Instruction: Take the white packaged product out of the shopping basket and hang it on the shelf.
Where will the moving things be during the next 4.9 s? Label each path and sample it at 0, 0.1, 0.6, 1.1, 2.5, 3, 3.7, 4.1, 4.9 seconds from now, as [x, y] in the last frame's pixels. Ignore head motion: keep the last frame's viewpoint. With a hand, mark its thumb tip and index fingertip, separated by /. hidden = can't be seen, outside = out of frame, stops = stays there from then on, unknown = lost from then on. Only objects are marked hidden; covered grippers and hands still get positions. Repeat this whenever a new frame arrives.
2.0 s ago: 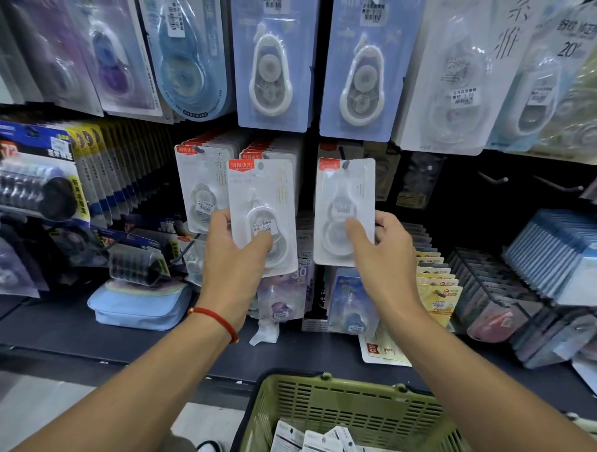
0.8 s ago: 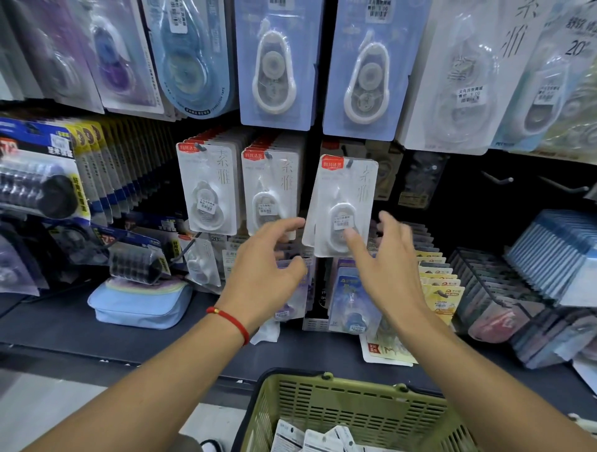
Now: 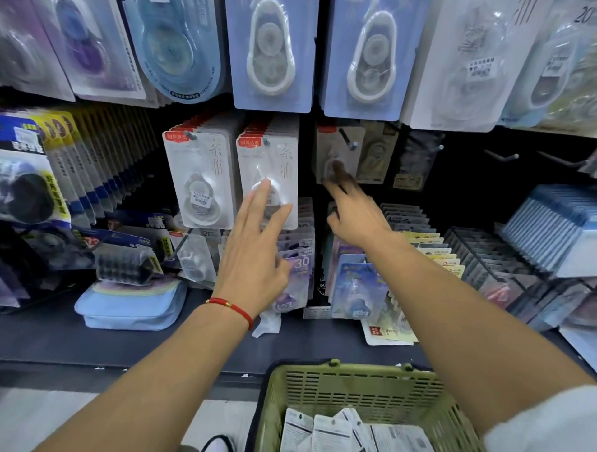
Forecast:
white correction tape pack: [338, 155] [338, 162] [339, 176] [339, 176] [339, 176] [339, 176] [339, 176] [339, 176] hidden
white correction tape pack: hidden hidden outside outside outside outside [404, 441] [393, 337] [361, 199]
white correction tape pack: hidden hidden hidden hidden outside outside [356, 428] [349, 358] [280, 200]
white correction tape pack: hidden [403, 447] [403, 447] [390, 448] outside [306, 448] [335, 404] [331, 339] [252, 180]
left hand: [278, 255]/[287, 203] [274, 258]/[287, 209] [277, 449]/[299, 410] outside/[284, 427] [339, 439]/[333, 426] outside/[320, 441] [354, 412]/[368, 418] [386, 373]/[374, 323] [300, 216]/[272, 178]
right hand: [337, 215]/[325, 179] [344, 219]/[333, 190] [404, 411]/[418, 421] outside/[409, 450] [353, 444]/[348, 444] outside outside/[383, 407] [437, 343]/[419, 294] [362, 212]/[361, 201]

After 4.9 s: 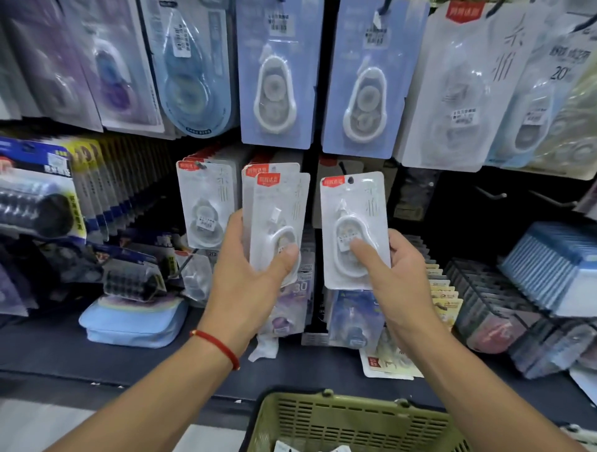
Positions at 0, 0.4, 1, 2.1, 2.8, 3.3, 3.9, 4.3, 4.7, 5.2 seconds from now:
white correction tape pack: [354, 230] [346, 221] hidden hidden hidden hidden hidden hidden hidden hidden
white correction tape pack: [278, 228] [274, 229] [340, 234] [347, 219] hidden hidden hidden hidden hidden hidden
white correction tape pack: [252, 210] [238, 210] [281, 232] [272, 221] [349, 228] [343, 216] [336, 190] [335, 181] stops
left hand: [295, 244]/[271, 208] [289, 241]/[261, 203] [294, 246]/[287, 218] [280, 249]/[272, 225] [317, 272]/[315, 235] [270, 266]/[279, 219] [267, 280]/[280, 221] [268, 403]/[286, 363] outside/[276, 450] outside
right hand: [355, 242]/[355, 232] [355, 238]/[378, 223] [345, 261]/[350, 253] [352, 248]/[372, 235] [363, 237]/[363, 238] [329, 271]/[327, 235] [337, 256]/[328, 217] [330, 387]/[324, 379] outside outside

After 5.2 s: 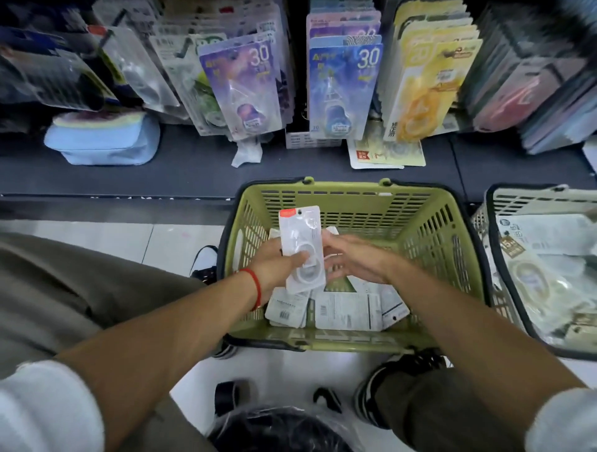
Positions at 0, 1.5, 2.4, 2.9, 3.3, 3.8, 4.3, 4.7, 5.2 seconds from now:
white correction tape pack: [387, 300] [377, 292] [365, 160] hidden hidden outside hidden hidden hidden
white correction tape pack: hidden [304, 263] [317, 169] outside outside outside outside outside hidden
white correction tape pack: [302, 249] [288, 247] [281, 150] outside outside outside outside outside outside
left hand: [309, 255]/[308, 245] [301, 269]/[293, 242] [312, 175]/[308, 157] outside outside outside outside outside outside
right hand: [318, 237]/[310, 253] [385, 287]/[391, 269] [391, 122]/[392, 151] outside outside outside outside outside outside

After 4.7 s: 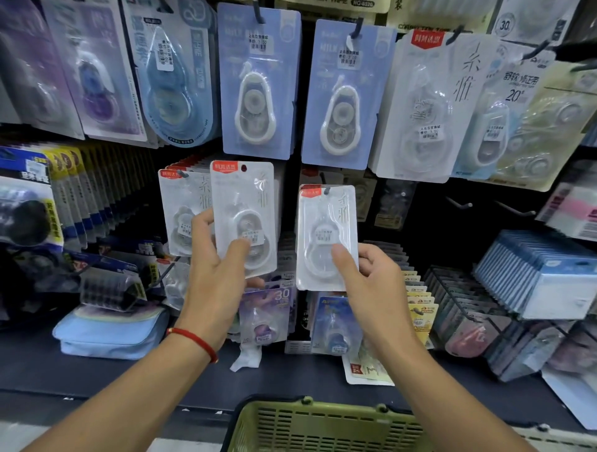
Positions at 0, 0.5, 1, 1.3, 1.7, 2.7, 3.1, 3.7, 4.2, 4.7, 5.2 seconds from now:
white correction tape pack: [244, 218] [305, 238] [323, 236] [322, 224] [321, 208] hidden hidden [316, 230] stops
white correction tape pack: hidden hidden hidden hidden hidden hidden hidden outside outside [326, 345] [349, 280]
white correction tape pack: hidden hidden hidden hidden hidden outside outside outside outside [302, 345] [308, 266]
white correction tape pack: outside outside outside outside outside outside outside outside [243, 433] [265, 327] [281, 249]
left hand: [241, 240]/[232, 210] [301, 258]/[294, 215] [301, 270]/[308, 232] [253, 274]/[263, 228] [250, 291]/[262, 234] outside/[247, 450] outside outside outside/[247, 442] [286, 368]/[294, 325] [327, 293]/[314, 251]
right hand: [337, 245]/[338, 248] [320, 258]/[319, 253] [341, 246]/[335, 239] [315, 277]/[312, 237] [325, 251]/[321, 226] outside outside outside outside [323, 337]/[330, 316] [332, 273]/[354, 259]

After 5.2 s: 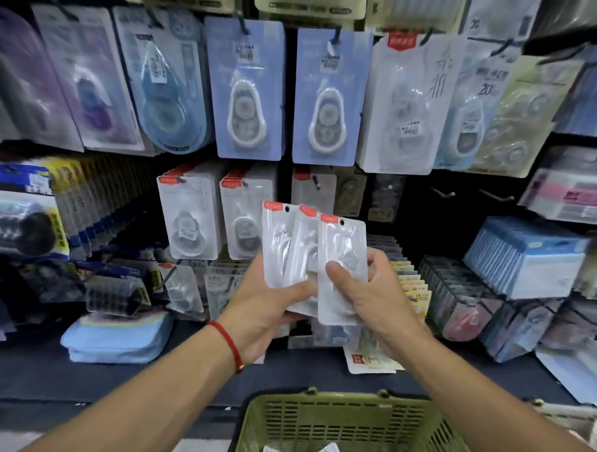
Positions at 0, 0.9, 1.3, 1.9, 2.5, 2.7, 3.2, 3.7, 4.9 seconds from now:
white correction tape pack: [342, 270] [324, 201] hidden hidden hidden hidden hidden hidden hidden
white correction tape pack: [303, 259] [288, 233] [324, 230] [332, 205] hidden hidden hidden hidden hidden
white correction tape pack: [277, 244] [244, 222] [249, 229] [303, 240] [321, 230] [320, 231] [314, 218] [316, 210] [316, 210]
white correction tape pack: outside outside outside outside outside outside outside outside [267, 418]
left hand: [323, 284]/[308, 245] [290, 257]/[267, 226] [261, 245]/[255, 228] [296, 262]/[286, 238] [299, 278]/[292, 238] [296, 278]/[292, 241] [268, 283]/[274, 241] [250, 451]/[266, 405] [258, 446]/[252, 429]
right hand: [327, 264]/[347, 251] [311, 240]/[301, 245] [325, 238]/[329, 234] [307, 247]/[305, 241] [330, 226]/[325, 222] [329, 227]/[322, 225] [317, 277]/[306, 232] [339, 413]/[349, 423] outside

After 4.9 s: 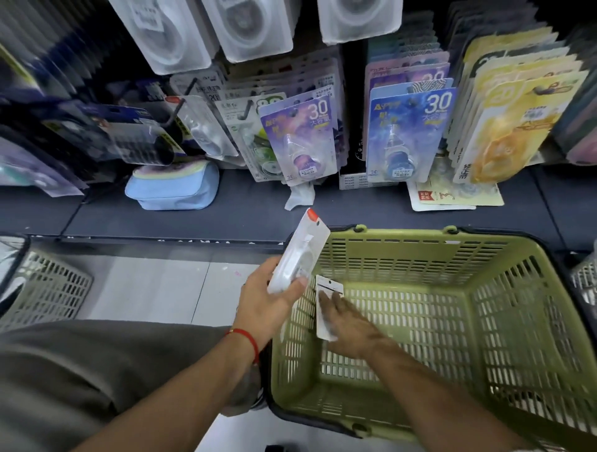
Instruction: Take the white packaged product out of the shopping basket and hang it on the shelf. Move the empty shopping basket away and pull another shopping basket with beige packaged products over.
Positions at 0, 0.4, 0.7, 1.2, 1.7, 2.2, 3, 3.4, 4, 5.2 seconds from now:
white correction tape pack: [327, 308] [349, 254] [317, 152] outside outside outside outside stops
white correction tape pack: [299, 253] [250, 260] [282, 209] outside outside [138, 2] outside outside [157, 13] [157, 13]
green shopping basket: [424, 336] [424, 336] [424, 336] [424, 336] [424, 336] [424, 336] [424, 336] [424, 336] [433, 333] [278, 348]
left hand: [304, 276]/[297, 262] [280, 268]/[269, 251] [346, 203]/[331, 174] [326, 65]/outside [217, 4]/outside [171, 48]/[143, 4] [106, 36]/outside [178, 87]/[136, 13] [344, 252]/[346, 225] [362, 422]/[363, 404]
right hand: [323, 341]/[320, 287] [400, 243]/[386, 219] [392, 186]/[388, 175] [380, 36]/[390, 22] outside [358, 47]/outside outside [246, 61]/outside [526, 244]/[518, 218] [530, 305]/[529, 274]

